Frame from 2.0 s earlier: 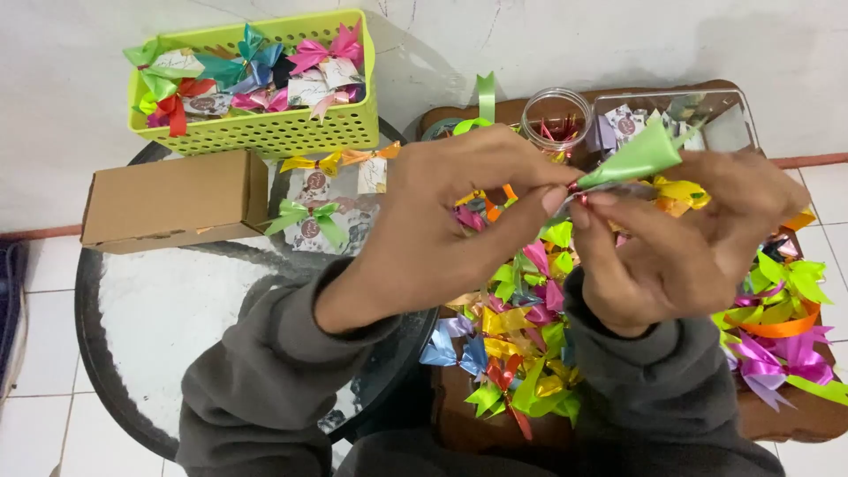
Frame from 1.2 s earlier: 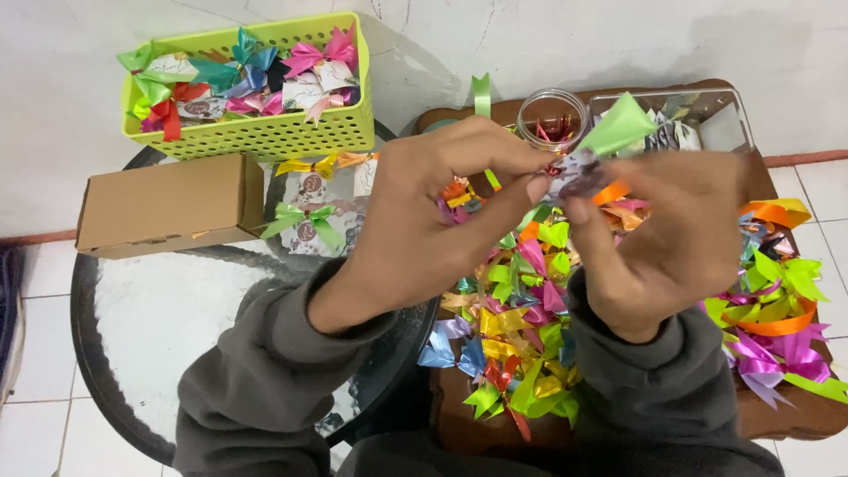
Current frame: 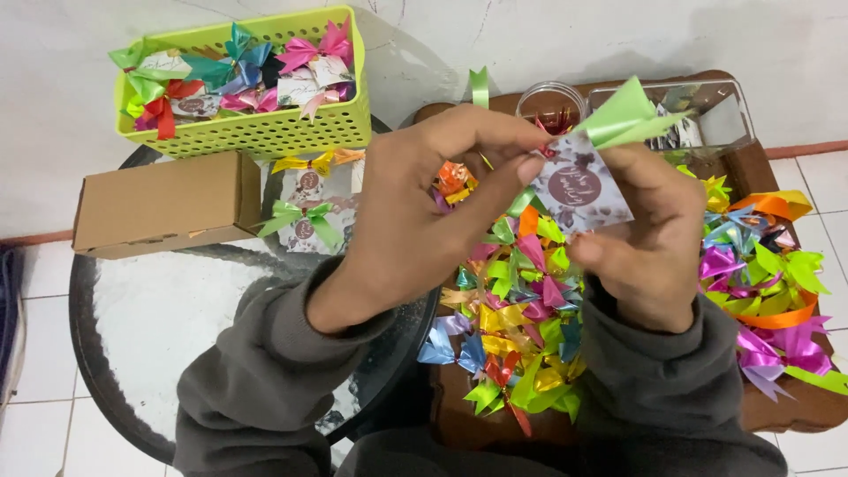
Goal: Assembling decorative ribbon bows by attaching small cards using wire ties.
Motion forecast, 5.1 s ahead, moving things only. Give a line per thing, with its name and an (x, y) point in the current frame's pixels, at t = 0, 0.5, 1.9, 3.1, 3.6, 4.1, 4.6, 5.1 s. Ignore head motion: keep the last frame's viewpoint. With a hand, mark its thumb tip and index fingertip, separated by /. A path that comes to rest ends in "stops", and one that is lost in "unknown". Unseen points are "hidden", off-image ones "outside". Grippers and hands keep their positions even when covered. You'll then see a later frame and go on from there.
light green bow with floral card: (588, 162) (607, 175) (599, 220) (615, 186) (597, 182) (587, 165) (566, 159) (557, 146)
left hand: (537, 163)/(547, 141) (558, 200)/(570, 171) (539, 220)/(543, 233) (554, 209)/(567, 195) (547, 194)/(550, 192) (554, 192)/(545, 177) (530, 174)/(516, 188) (530, 168)/(526, 159)
right hand: (572, 243)/(579, 152) (578, 184)/(589, 180) (564, 239)/(567, 228) (568, 204)/(571, 198) (549, 204)/(554, 187) (556, 182)/(567, 168) (570, 199)/(582, 165) (557, 186)/(568, 154)

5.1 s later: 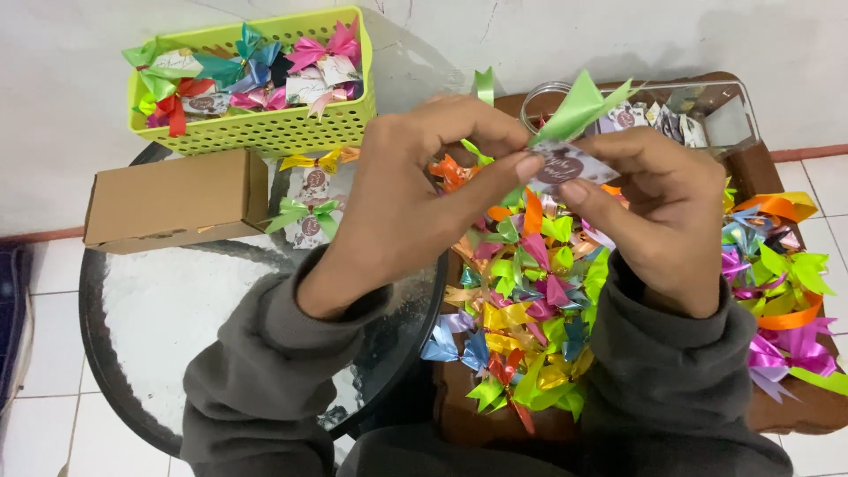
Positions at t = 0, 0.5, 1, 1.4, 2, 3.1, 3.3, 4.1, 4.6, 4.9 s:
light green bow with floral card: (562, 143) (404, 195) (370, 213) (371, 215) (373, 211) (368, 205) stops
left hand: (536, 164)/(531, 156) (397, 187)/(398, 191) (362, 199)/(365, 203) (363, 196)/(368, 202) (356, 196)/(363, 201) (510, 305)/(522, 290) (510, 307)/(522, 293) (491, 317)/(491, 307) stops
right hand: (562, 184)/(573, 152) (647, 151)/(630, 126) (633, 156)/(620, 141) (663, 157)/(645, 138) (762, 108)/(725, 99) (699, 97)/(698, 94) (670, 124)/(685, 110) (672, 130)/(684, 128) (683, 144)/(678, 127) (692, 128)/(686, 115)

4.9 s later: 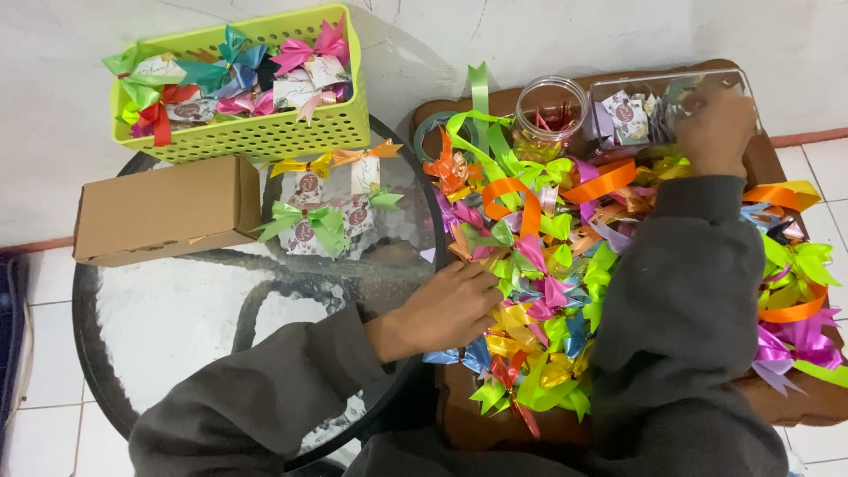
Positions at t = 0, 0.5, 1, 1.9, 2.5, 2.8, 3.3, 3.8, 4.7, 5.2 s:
dark green and white card: hidden (678, 107) (654, 62) (496, 254) (457, 231) (460, 238) (460, 236) (478, 196) (476, 229) (477, 234)
neon green ribbon bow: (543, 175) (543, 175) (543, 175) (543, 175) (543, 175) (539, 169) (554, 166) (615, 152) hidden hidden
left hand: (493, 318)/(490, 308) (495, 320)/(490, 310) (500, 320)/(492, 311) (494, 270)/(502, 244) (462, 228)/(457, 233) (464, 243)/(464, 235) (459, 242)/(442, 251) (495, 206)/(497, 200) (567, 245)/(573, 205) (560, 235)/(580, 186)
right hand: (691, 118)/(686, 105) (665, 98)/(685, 111) (676, 80)/(679, 57) (518, 245)/(485, 238) (560, 176)/(557, 166) (557, 175)/(560, 175) (574, 179)/(593, 172) (593, 182)/(595, 149) (595, 198)/(604, 187) (590, 225)/(605, 194)

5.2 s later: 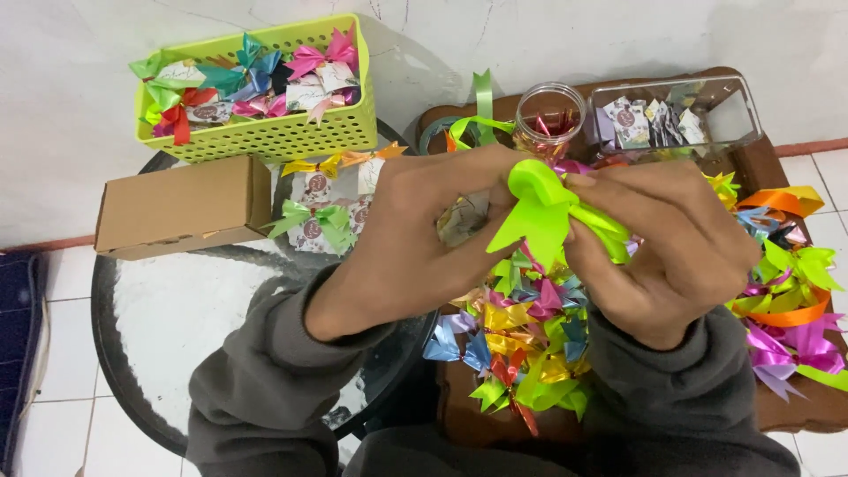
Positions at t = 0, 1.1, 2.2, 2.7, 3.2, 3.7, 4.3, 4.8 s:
dark green and white card: (462, 219) (461, 219) (440, 212) (456, 226) (448, 232) (448, 236) (452, 226) (459, 236)
left hand: (539, 220)/(555, 173) (552, 215)/(569, 187) (536, 239)/(545, 192) (536, 246)/(553, 194) (537, 236)/(557, 209) (536, 221)/(552, 207) (540, 212)/(548, 208) (537, 211)/(562, 174)
right hand: (573, 215)/(587, 186) (605, 199)/(597, 179) (569, 219)/(586, 209) (599, 212)/(603, 194) (572, 219)/(576, 205) (570, 221)/(571, 209) (573, 218)/(572, 214) (580, 180)/(583, 169)

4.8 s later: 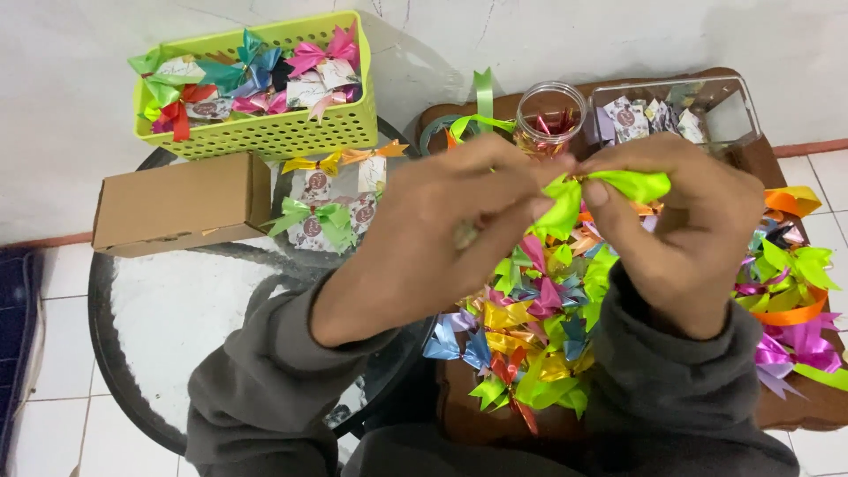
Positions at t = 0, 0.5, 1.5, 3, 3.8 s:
dark green and white card: (466, 231) (427, 174) (432, 173) (479, 215) hidden
left hand: (545, 206)/(572, 169) (487, 165)/(504, 68) (494, 170)/(522, 139) (549, 208)/(552, 199) (548, 189)/(556, 152)
right hand: (588, 176)/(590, 165) (549, 216)/(552, 186) (585, 168)/(577, 166) (572, 199)/(569, 173) (581, 210)/(578, 167)

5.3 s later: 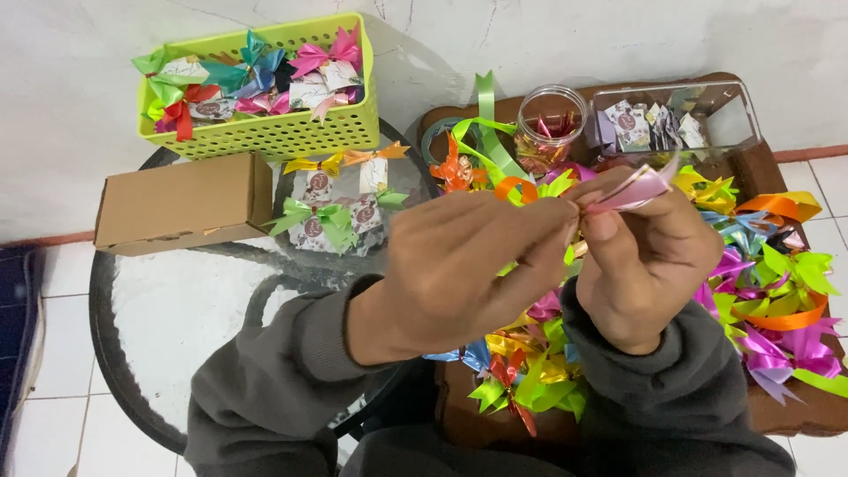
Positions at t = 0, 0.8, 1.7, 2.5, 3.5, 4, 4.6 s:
dark green and white card: hidden (483, 235) (485, 139) (596, 156) (630, 190) (640, 187) (638, 203)
pale pink ribbon bow: (612, 199) (606, 212) (595, 186) (598, 170) (595, 173) (605, 163) (601, 179)
left hand: (564, 227)/(566, 221) (556, 222)/(564, 201) (516, 145)/(506, 144) (545, 185)/(566, 149) (555, 192)/(572, 178) (551, 199)/(559, 177) (553, 213)/(564, 186)
right hand: (596, 211)/(598, 201) (579, 223)/(594, 209) (593, 193)/(584, 175) (597, 180)/(593, 167) (583, 182)/(583, 176) (587, 172)/(581, 162) (583, 196)/(579, 189)

